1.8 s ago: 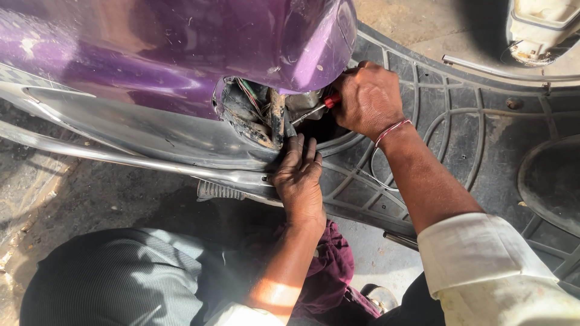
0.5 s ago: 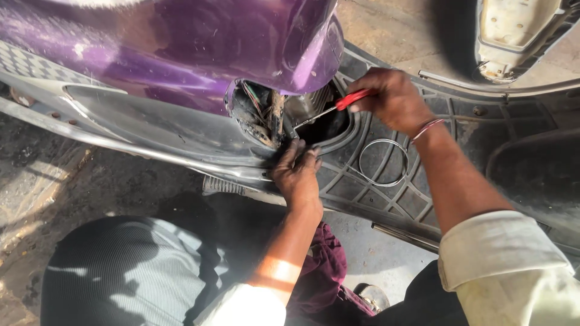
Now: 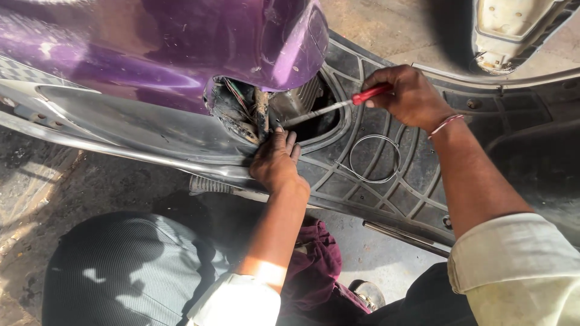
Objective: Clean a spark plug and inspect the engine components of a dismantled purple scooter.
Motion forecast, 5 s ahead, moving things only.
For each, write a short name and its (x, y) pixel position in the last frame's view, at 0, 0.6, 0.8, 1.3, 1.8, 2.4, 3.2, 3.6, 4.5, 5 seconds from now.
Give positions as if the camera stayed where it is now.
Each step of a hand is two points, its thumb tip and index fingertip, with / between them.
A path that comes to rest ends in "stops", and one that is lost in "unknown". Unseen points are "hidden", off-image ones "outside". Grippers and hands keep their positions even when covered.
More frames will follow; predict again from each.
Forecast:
red-handled screwdriver: (343, 104) (426, 133) (443, 109) (398, 119) (452, 126) (438, 91) (435, 96) stops
tubular metal socket wrench: (275, 125) (274, 122) (288, 130) (329, 163) (411, 172) (413, 162) (416, 149) stops
black and red spark plug cap: hidden hidden hidden hidden hidden hidden (326, 76) (309, 89) (285, 107) (286, 114)
left hand: (280, 130)/(280, 129) (277, 132)/(275, 132) (282, 143)/(280, 148) (315, 151)/(308, 156) (403, 134)/(397, 128) (352, 191)/(352, 181) (290, 137)/(295, 109) (273, 130)/(279, 133) (253, 124)/(260, 120) (261, 131)/(264, 128)
right hand: (370, 104)/(365, 90) (455, 126)/(445, 116) (472, 110)/(463, 98) (413, 104)/(418, 102) (470, 128)/(474, 111) (402, 134)/(396, 106) (317, 84)/(317, 66) (313, 101)/(325, 80) (286, 120)/(291, 116) (284, 124)/(291, 121)

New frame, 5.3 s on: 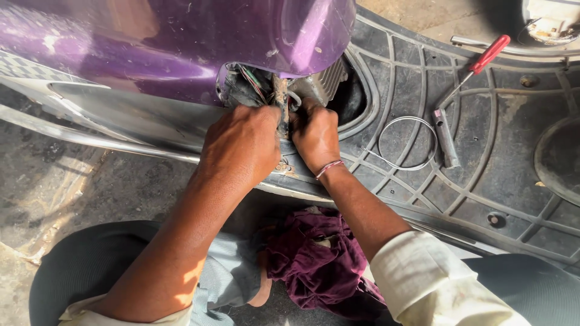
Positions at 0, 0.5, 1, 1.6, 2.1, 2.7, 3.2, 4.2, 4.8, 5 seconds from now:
left hand: (265, 133)/(271, 129) (268, 137)/(268, 132) (265, 147)/(264, 141) (254, 162)/(247, 152) (268, 128)/(243, 61) (282, 122)/(233, 69) (291, 107)/(241, 78) (279, 98)/(267, 83) (277, 94)/(271, 82) (285, 109)/(268, 86)
right hand: (295, 113)/(299, 103) (294, 114)/(298, 97) (298, 118)/(302, 103) (291, 108)/(297, 103) (290, 99)/(301, 91) (289, 102)/(297, 81) (289, 93)/(280, 80) (293, 100)/(279, 81) (287, 97)/(285, 82) (289, 94)/(283, 81)

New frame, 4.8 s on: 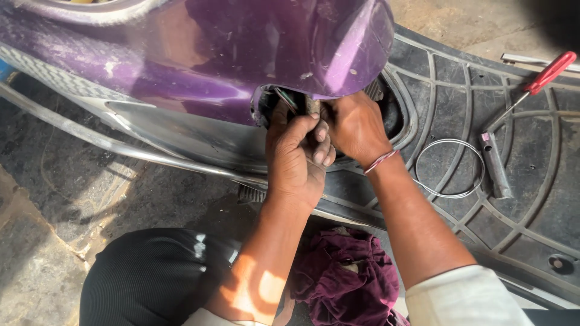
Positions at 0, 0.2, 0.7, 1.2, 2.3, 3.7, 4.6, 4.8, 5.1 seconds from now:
red-handled screwdriver: (527, 94) (527, 94) (527, 94) (527, 94) (527, 94) (527, 94) (384, 102) (378, 105) (356, 108)
left hand: (316, 115)/(310, 103) (323, 129)/(306, 105) (327, 122)/(293, 82) (327, 131)/(271, 87) (304, 101)/(293, 94) (324, 107)/(303, 93) (330, 114)/(298, 88) (331, 115)/(301, 87) (334, 110)/(304, 86)
right hand: (324, 117)/(323, 101) (327, 114)/(322, 101) (325, 114)/(315, 96) (325, 109)/(318, 93) (322, 111)/(327, 105) (466, 97)/(457, 86) (399, 116)/(394, 98) (403, 110)/(395, 97) (370, 117)/(367, 102)

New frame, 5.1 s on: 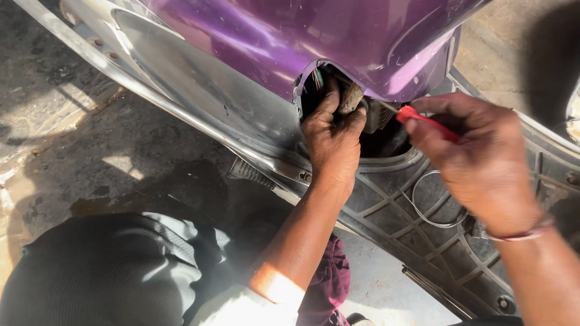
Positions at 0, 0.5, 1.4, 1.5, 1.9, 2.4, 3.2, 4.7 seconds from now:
red-handled screwdriver: (401, 113) (386, 116) (392, 117) (392, 116) (392, 115) (401, 113) (400, 128) (412, 115)
left hand: (364, 108)/(342, 72) (366, 110)/(349, 75) (373, 124)/(354, 74) (371, 128)/(351, 74) (377, 126)/(360, 76) (379, 124)/(352, 66) (366, 115)/(341, 77) (370, 121)/(353, 71)
right hand: (410, 126)/(411, 111) (397, 129)/(399, 120) (395, 130)/(397, 125) (394, 131)/(396, 125) (389, 129)/(394, 124) (392, 128)/(399, 127) (402, 150)/(407, 131) (393, 132)/(395, 119)

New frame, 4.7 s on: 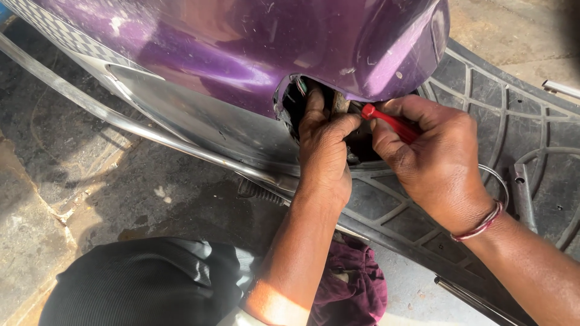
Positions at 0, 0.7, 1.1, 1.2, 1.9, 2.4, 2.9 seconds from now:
red-handled screwdriver: (366, 110) (379, 118) (369, 124) (368, 125) (365, 130) stops
left hand: (356, 120)/(334, 72) (357, 106)/(343, 83) (358, 110)/(347, 84) (356, 119)/(348, 86) (349, 121)/(326, 86) (349, 122)/(326, 87) (359, 120)/(338, 82)
right hand: (379, 127)/(380, 114) (395, 130)/(394, 119) (380, 145)/(380, 131) (377, 146)/(379, 131) (370, 157)/(374, 143) (366, 144)/(368, 137) (368, 141)/(367, 137)

